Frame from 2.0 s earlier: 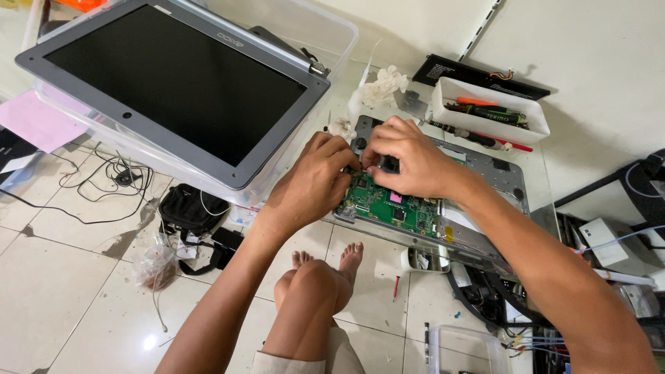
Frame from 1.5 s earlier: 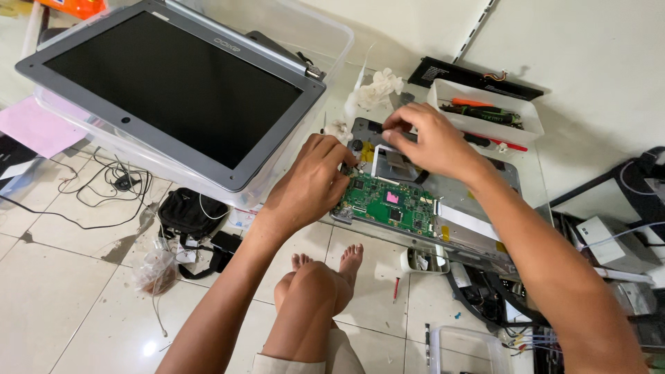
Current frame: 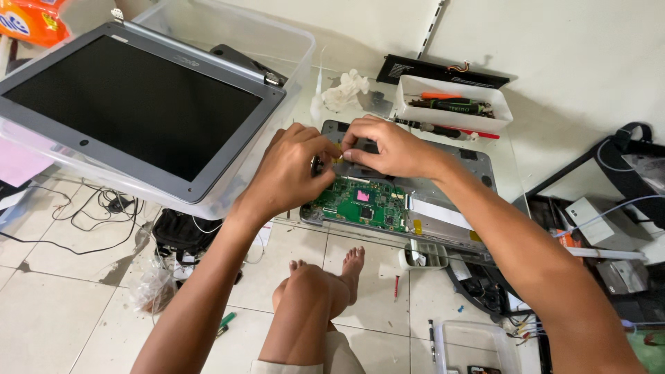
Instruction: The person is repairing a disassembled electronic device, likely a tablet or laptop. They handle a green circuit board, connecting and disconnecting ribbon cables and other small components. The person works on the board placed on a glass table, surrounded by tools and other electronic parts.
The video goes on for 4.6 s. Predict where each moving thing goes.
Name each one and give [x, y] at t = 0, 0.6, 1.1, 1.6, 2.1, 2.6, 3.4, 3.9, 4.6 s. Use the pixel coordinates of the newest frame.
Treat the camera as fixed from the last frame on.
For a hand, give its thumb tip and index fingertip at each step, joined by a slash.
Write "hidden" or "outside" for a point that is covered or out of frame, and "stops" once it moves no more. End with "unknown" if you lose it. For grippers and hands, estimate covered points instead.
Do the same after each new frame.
left hand: [331, 166]/[334, 162] [335, 150]/[336, 153] [338, 150]/[335, 151] [337, 153]/[337, 155] [337, 156]/[338, 158] [339, 164]/[335, 159] [339, 154]/[338, 155] [340, 166]/[339, 167] [330, 168]/[336, 167]

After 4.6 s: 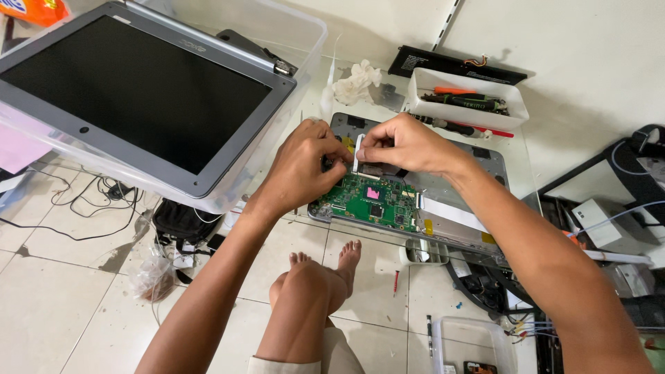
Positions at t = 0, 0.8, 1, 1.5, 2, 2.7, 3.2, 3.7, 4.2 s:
narrow white ribbon cable: [357, 152] [358, 152] [358, 152] [358, 148] [358, 148] [357, 152] [363, 139] stops
left hand: [341, 163]/[347, 163] [338, 163]/[348, 164] [339, 163]/[347, 168] [341, 163]/[349, 169] [342, 163]/[349, 171] [340, 162]/[344, 168] [355, 157]/[351, 154] stops
right hand: [357, 158]/[360, 164] [359, 157]/[359, 162] [361, 158]/[361, 163] [357, 159]/[359, 161] [357, 164]/[361, 164] [356, 158]/[359, 161] [358, 146]/[361, 151] stops

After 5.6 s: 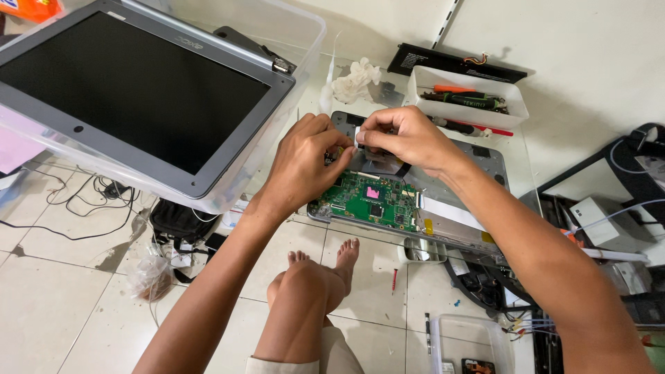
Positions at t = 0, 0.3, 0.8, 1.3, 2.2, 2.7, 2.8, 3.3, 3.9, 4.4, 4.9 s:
narrow white ribbon cable: [357, 136] [359, 135] [359, 134] [359, 136] [358, 152] [359, 157] [359, 158] [356, 165] stops
left hand: [352, 148]/[346, 150] [354, 150]/[349, 150] [352, 145]/[347, 151] [353, 146]/[349, 153] [354, 153]/[349, 160] [345, 152]/[346, 155] [342, 152]/[342, 158] [340, 151]/[341, 163] [342, 156]/[345, 166] [338, 154]/[341, 164] [336, 152]/[340, 161]
right hand: [356, 140]/[356, 142] [360, 137]/[359, 140] [360, 139]/[358, 142] [356, 140]/[357, 142] [358, 153]/[353, 148] [358, 157]/[359, 155] [358, 158]/[357, 157] [358, 163]/[353, 159] stops

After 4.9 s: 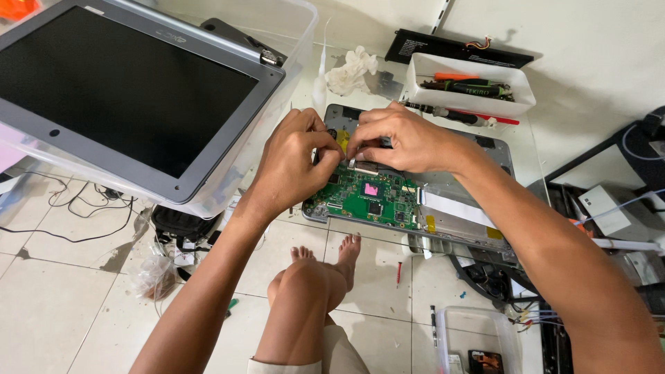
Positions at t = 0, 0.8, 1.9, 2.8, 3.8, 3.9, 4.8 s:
left hand: [330, 149]/[335, 158] [330, 148]/[337, 157] [335, 152]/[337, 163] [344, 161]/[343, 170] [316, 133]/[328, 147] [315, 133]/[328, 149] [309, 131]/[321, 140]
right hand: [355, 156]/[345, 156] [355, 156]/[343, 154] [356, 156]/[346, 157] [355, 155]/[347, 159] [354, 143]/[347, 140] [354, 138]/[347, 139] [337, 158]/[340, 155]

